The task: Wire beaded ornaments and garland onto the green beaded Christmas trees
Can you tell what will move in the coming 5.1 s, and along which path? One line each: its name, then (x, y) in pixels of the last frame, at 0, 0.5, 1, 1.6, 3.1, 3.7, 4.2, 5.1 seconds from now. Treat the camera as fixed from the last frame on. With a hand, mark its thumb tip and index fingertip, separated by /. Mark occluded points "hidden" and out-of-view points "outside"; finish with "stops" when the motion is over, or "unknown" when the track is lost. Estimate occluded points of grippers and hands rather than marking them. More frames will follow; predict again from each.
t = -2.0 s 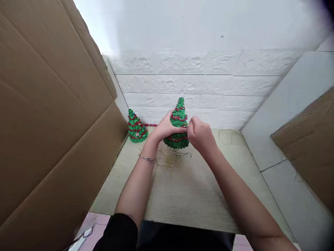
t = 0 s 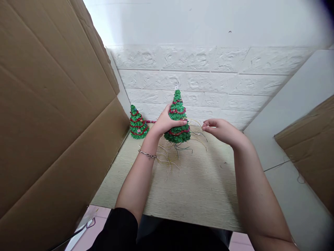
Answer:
thin gold wire: (198, 124) (199, 124) (196, 125) (200, 130) (196, 124) (193, 123) (190, 122) hidden
left hand: (188, 123)/(179, 103) (189, 123)/(179, 104) (189, 123)/(180, 104) (190, 125)/(181, 104) (193, 128)/(183, 106) (193, 129)/(184, 106) (192, 128)/(184, 107) (193, 115)/(168, 99)
right hand: (203, 128)/(202, 131) (202, 128)/(200, 117) (200, 128)/(195, 125) (202, 133)/(203, 136) (197, 119)/(197, 118) (189, 123)/(192, 122) (185, 122)/(191, 121) (193, 120)/(188, 119)

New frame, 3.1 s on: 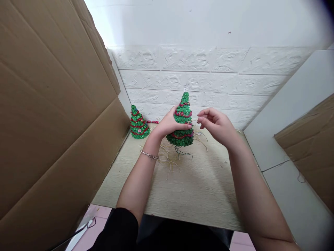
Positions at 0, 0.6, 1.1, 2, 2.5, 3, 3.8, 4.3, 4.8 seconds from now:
large green Christmas tree with red garland: (182, 123) (183, 124) (182, 124) (183, 118) (189, 120) (187, 120) (186, 118) (190, 123) (190, 125)
thin gold wire: hidden (232, 131) (232, 131) (232, 131) (232, 131) (232, 131) (227, 131) (213, 119) hidden
left hand: (193, 128)/(183, 105) (194, 129)/(184, 106) (192, 128)/(184, 107) (194, 115)/(168, 99) (192, 109)/(192, 107) (197, 116)/(193, 114) (193, 114)/(190, 113) (197, 119)/(196, 117) (198, 122)/(197, 122)
right hand: (198, 118)/(197, 118) (189, 122)/(192, 121) (186, 121)/(191, 120) (193, 120)/(188, 119) (191, 119)/(184, 117) (187, 123)/(182, 122) (220, 135)/(221, 136) (207, 115)/(211, 117) unknown

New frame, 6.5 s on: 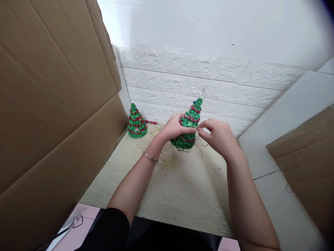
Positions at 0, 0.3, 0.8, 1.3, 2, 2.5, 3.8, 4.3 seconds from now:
large green Christmas tree with red garland: (188, 127) (189, 128) (189, 126) (187, 123) (183, 119) (187, 121) (186, 122) (183, 118)
thin gold wire: (199, 128) (199, 127) (199, 125) (197, 122) (203, 121) (199, 122) (200, 124) (201, 121)
left hand: (198, 131)/(188, 122) (198, 132)/(187, 123) (196, 130)/(187, 121) (196, 125)/(188, 117) (194, 119)/(184, 113) (198, 124)/(188, 115) (196, 127)/(187, 117) (193, 120)/(184, 113)
right hand: (200, 129)/(199, 133) (201, 129)/(199, 132) (201, 124)/(200, 126) (195, 123)/(193, 121) (202, 123)/(200, 122) (198, 124)/(194, 123) (201, 124)/(199, 127) (205, 127)/(204, 125)

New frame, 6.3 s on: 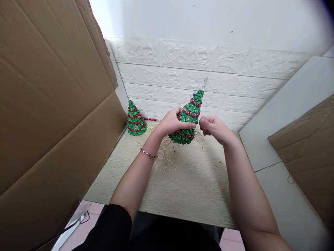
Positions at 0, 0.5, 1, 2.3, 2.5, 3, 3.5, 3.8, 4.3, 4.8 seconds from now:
large green Christmas tree with red garland: (187, 121) (185, 117) (187, 119) (192, 133) (190, 129) (187, 122) stops
thin gold wire: hidden (198, 137) (202, 131) (222, 108) (218, 113) (207, 118) (205, 115) (202, 116) hidden hidden
left hand: (197, 126)/(189, 116) (195, 121)/(188, 109) (195, 123)/(191, 112) (191, 134)/(199, 125) (189, 130)/(199, 121) (186, 124)/(196, 115) (189, 125)/(194, 117) (190, 127)/(196, 118) (193, 128)/(195, 119) (191, 128)/(193, 118)
right hand: (198, 117)/(203, 127) (199, 141)/(198, 142) (201, 129)/(199, 130) (227, 99)/(234, 99) (226, 99)/(230, 101) (207, 113)/(206, 114) (207, 111)/(205, 120) (199, 111)/(202, 129) (198, 113)/(197, 129) (192, 118)/(188, 126)

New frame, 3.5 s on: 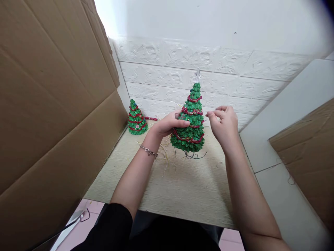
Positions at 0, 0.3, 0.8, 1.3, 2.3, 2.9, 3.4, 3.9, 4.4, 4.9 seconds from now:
large green Christmas tree with red garland: (190, 122) (190, 123) (190, 124) (189, 123) (187, 123) (183, 117) (183, 118) (182, 116) (181, 115) (178, 114)
thin gold wire: (207, 116) (204, 116) hidden hidden (232, 114) (195, 122) (192, 122) (194, 119) (193, 119) (201, 124)
left hand: (191, 125)/(196, 117) (192, 127)/(198, 118) (195, 128)/(197, 119) (193, 127)/(195, 118) (194, 124)/(194, 118) (190, 116)/(187, 112) (191, 117)/(187, 113) (190, 115)/(186, 112) (189, 114)/(186, 110) (185, 110)/(182, 109)
right hand: (209, 112)/(207, 120) (201, 111)/(203, 129) (199, 113)/(198, 129) (194, 118)/(189, 126) (238, 103)/(233, 105) (196, 123)/(192, 126) (193, 124)/(190, 127) (196, 121)/(195, 125) (193, 123)/(189, 119) (200, 130)/(200, 134)

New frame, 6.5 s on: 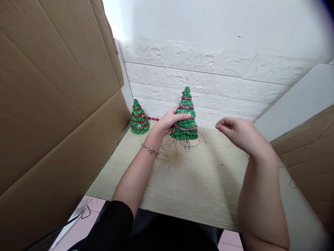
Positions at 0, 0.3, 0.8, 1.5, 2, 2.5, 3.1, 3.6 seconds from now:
large green Christmas tree with red garland: (185, 117) (188, 119) (189, 120) (185, 118) (176, 119) (177, 117) (189, 108) (184, 111)
thin gold wire: (213, 128) (199, 126) (203, 121) hidden hidden hidden hidden hidden
left hand: (193, 116)/(190, 112) (196, 119)/(193, 114) (198, 119)/(194, 114) (182, 116)/(191, 109) (164, 113)/(180, 108) (164, 105)/(183, 108) (182, 98)/(188, 100) (186, 98)/(186, 101)
right hand: (219, 127)/(217, 131) (202, 126)/(200, 131) (206, 121)/(204, 125) (198, 145)/(212, 141) (192, 150)/(211, 147) (192, 145)/(213, 145) (213, 122)/(225, 130) (204, 121)/(213, 128)

